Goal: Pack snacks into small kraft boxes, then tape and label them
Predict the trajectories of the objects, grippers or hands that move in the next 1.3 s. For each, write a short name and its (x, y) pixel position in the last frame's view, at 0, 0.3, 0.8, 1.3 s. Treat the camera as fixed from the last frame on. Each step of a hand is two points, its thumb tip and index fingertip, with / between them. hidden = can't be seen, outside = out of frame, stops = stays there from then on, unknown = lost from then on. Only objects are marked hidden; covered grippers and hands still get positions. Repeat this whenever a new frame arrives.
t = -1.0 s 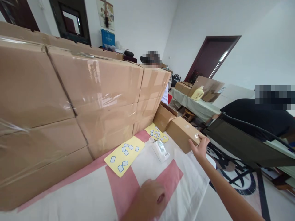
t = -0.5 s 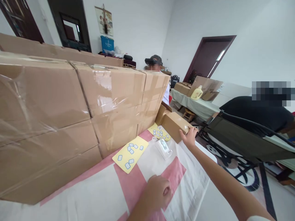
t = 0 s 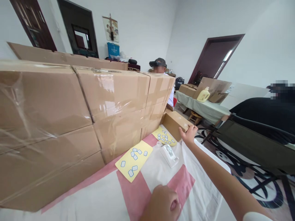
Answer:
small kraft box with white label: (177, 125) (173, 122) (174, 122) (168, 138)
left hand: (174, 205)/(171, 209) (177, 207)/(172, 208) (177, 202)/(177, 202) (82, 214)/(97, 195)
right hand: (180, 128)/(187, 125) (173, 123)/(181, 121) (175, 123)/(182, 122) (153, 117)/(158, 107)

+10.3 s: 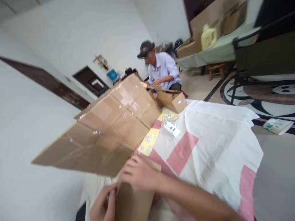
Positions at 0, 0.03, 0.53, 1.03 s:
small kraft box with tuck lid: (136, 190) (135, 195) (127, 187) (128, 192)
right hand: (127, 179)/(124, 176) (128, 178)/(125, 176) (128, 169)/(123, 174) (132, 173)/(128, 178)

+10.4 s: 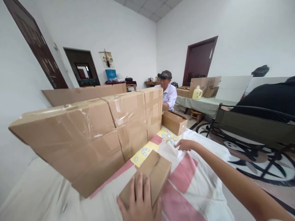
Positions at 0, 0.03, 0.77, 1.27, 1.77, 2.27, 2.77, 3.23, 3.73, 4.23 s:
small kraft box with tuck lid: (147, 179) (147, 180) (147, 184) (148, 185) (148, 186) (148, 186) (148, 184) (147, 182) (143, 186) (141, 187)
right hand: (182, 150)/(175, 148) (182, 150)/(175, 148) (183, 154)/(176, 148) (186, 155)/(178, 147) (188, 156)/(179, 150) (188, 155)/(183, 144) (190, 161)/(182, 155) (188, 153)/(183, 142) (191, 163)/(184, 156) unknown

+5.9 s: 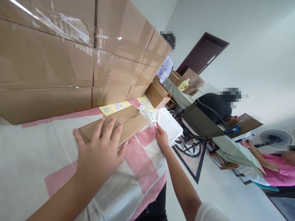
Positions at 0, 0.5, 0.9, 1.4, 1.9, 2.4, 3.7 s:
small kraft box with tuck lid: (114, 126) (115, 127) (114, 128) (114, 129) (117, 127) (114, 128) (118, 133)
right hand: (159, 130)/(157, 123) (159, 129)/(158, 122) (159, 130)/(157, 123) (158, 130)/(156, 123) (157, 133)/(154, 126) (160, 129)/(154, 124) (139, 124)/(137, 128)

